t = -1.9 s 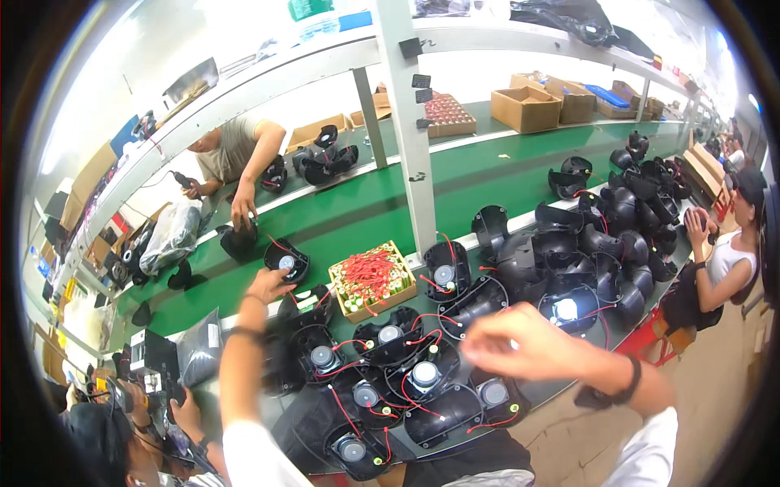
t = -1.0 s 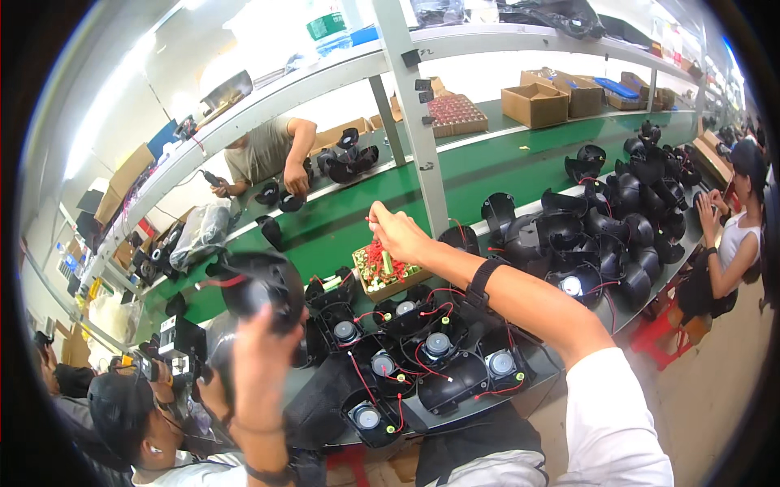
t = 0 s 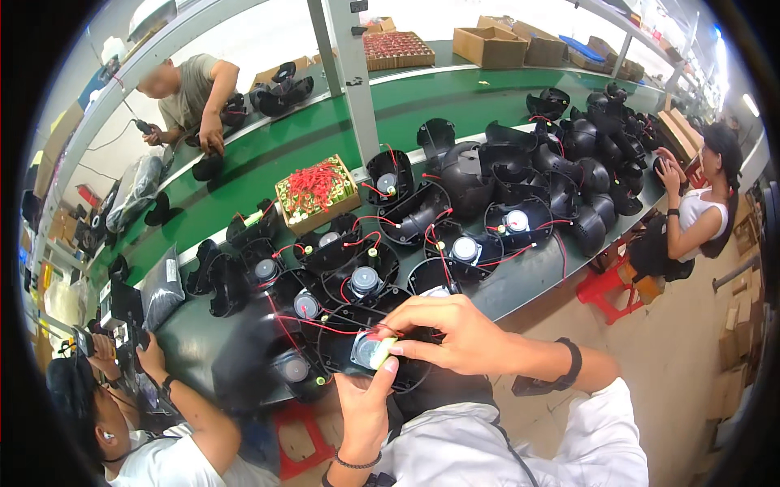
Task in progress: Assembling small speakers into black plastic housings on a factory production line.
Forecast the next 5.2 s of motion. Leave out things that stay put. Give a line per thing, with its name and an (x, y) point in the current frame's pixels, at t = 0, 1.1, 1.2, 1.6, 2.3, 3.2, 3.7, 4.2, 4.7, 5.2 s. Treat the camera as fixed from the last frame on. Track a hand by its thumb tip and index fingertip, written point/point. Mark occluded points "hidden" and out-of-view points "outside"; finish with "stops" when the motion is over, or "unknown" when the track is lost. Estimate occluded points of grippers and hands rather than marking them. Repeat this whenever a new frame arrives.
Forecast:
black housing half with speaker: (369, 345) (360, 348) (363, 347) (364, 347) (356, 336) (316, 144) (294, 132) (341, 144) stops
green battery with red wire: (383, 352) (414, 349) (418, 354) (416, 353) (409, 352) (347, 199) (309, 137) (342, 145) stops
black housing half with speaker and battery: (434, 285) (434, 285) (434, 285) (434, 285) (434, 285) (434, 285) (434, 285) (434, 285) (434, 285) (437, 304)
left hand: (394, 363)/(368, 336) (377, 365)/(362, 349) (379, 366)/(362, 346) (379, 365)/(357, 342) (367, 356)/(348, 322) (292, 221)/(278, 201) (292, 153)/(298, 153) (190, 138)/(194, 143) (246, 459)/(244, 424) (416, 386)/(395, 365)
right hand: (398, 349)/(384, 325) (420, 357)/(414, 337) (420, 363)/(416, 344) (415, 366)/(415, 350) (429, 364)/(418, 351) (457, 341)/(470, 268) (505, 326)/(511, 304) (455, 357)/(480, 305) (447, 358)/(467, 319) (452, 351)/(456, 320)

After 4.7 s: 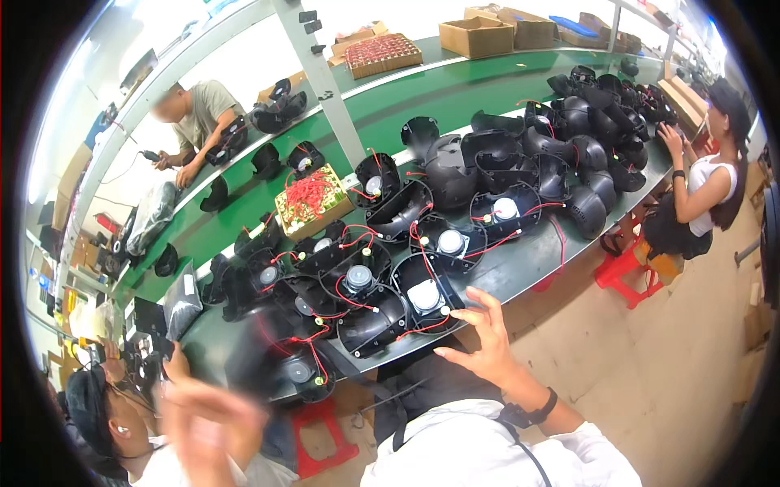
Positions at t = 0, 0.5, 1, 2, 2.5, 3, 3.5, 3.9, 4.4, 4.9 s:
black housing half with speaker and battery: (425, 296) (424, 298) (436, 334) (434, 345) (435, 341) (438, 339) (438, 342) (437, 343) (434, 343) (431, 341)
left hand: (230, 435)/(232, 406) (409, 379)/(388, 359) (428, 372)/(399, 336) (430, 376)/(404, 334) (431, 372)/(400, 332) (434, 375)/(402, 334) (431, 380)/(405, 338) (426, 382)/(405, 347) (427, 380)/(397, 351) (411, 375)/(406, 350)
right hand: (440, 351)/(456, 311) (445, 344)/(444, 312) (437, 382)/(439, 356) (438, 365)/(433, 343) (447, 394)/(432, 371) (440, 379)/(434, 359) (455, 382)/(444, 363) (450, 390)/(443, 367) (448, 385)/(446, 367) (443, 396)/(435, 374)

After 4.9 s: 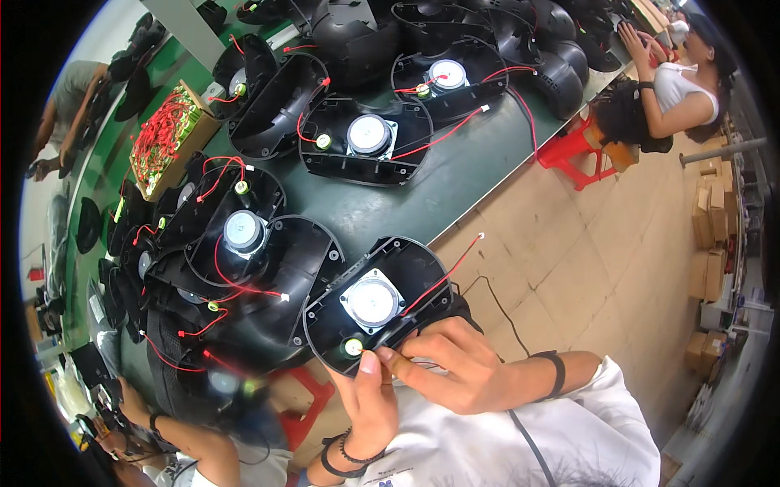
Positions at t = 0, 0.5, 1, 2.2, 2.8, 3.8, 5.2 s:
black housing half with speaker and battery: (375, 302) (373, 305) (386, 306) (400, 317) (393, 320) (355, 322) (311, 355)
left hand: (361, 357)/(342, 313) (369, 361)/(346, 319) (376, 352)/(316, 311) (415, 363)/(324, 300) (415, 369)/(326, 296) (373, 376)/(292, 313) (327, 386)/(264, 364)
right hand: (414, 373)/(395, 352) (414, 379)/(398, 364) (422, 383)/(405, 362) (418, 370)/(428, 353) (411, 367)/(434, 322) (453, 342)/(429, 322) (379, 351)/(382, 348)

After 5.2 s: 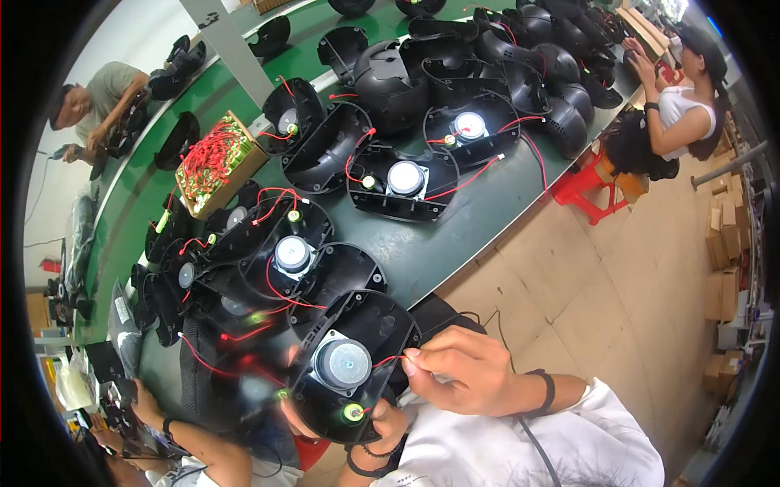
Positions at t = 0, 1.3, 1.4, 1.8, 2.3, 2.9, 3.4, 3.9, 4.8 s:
black housing half with speaker and battery: (350, 364) (271, 405) (278, 402) (324, 375) (367, 307) (367, 309) (361, 307) (361, 305) (395, 336)
empty black housing cover: (338, 280) (338, 280) (338, 280) (379, 293) (424, 285) (413, 299) (404, 297) (399, 298) (452, 330)
left hand: (361, 392)/(302, 372) (242, 425)/(243, 370) (247, 417)/(247, 364) (299, 374)/(265, 340) (367, 291)/(342, 264) (370, 287)/(357, 257) (363, 287)/(362, 252) (353, 286)/(358, 248) (338, 375)/(353, 278)
right hand: (410, 362)/(414, 356) (380, 347)/(401, 296) (366, 315)/(394, 250) (403, 274)/(400, 245) (412, 263)/(411, 227) (395, 273)/(391, 244) (392, 270)/(385, 244) (413, 250)/(395, 240) (437, 389)/(472, 267)

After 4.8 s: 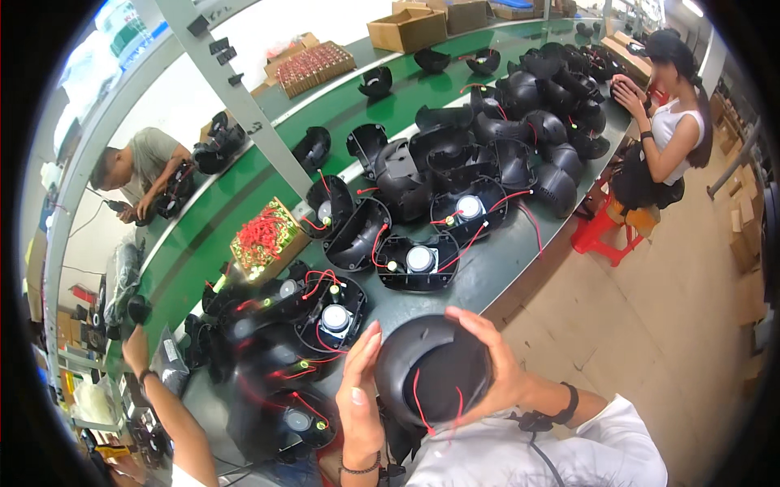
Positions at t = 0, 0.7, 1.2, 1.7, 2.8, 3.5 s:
black housing half with speaker and battery: (411, 374) (404, 385) (381, 330) (209, 202) (232, 185) (232, 185)
empty black housing cover: (453, 368) (449, 379) (434, 324) (231, 190) (246, 180) (246, 180)
black housing half with speaker: (377, 83) (377, 83) (377, 83) (377, 83) outside (385, 415)
left hand: (364, 390)/(379, 330) (360, 404)/(385, 338) (387, 409)/(345, 280) (231, 219)/(198, 181) (203, 209)/(178, 213) (389, 394)/(335, 358)
right hand: (445, 417)/(463, 319) (452, 433)/(431, 319) (433, 397)/(412, 256) (397, 120)/(403, 105) (427, 70)/(426, 67) (457, 393)/(449, 382)

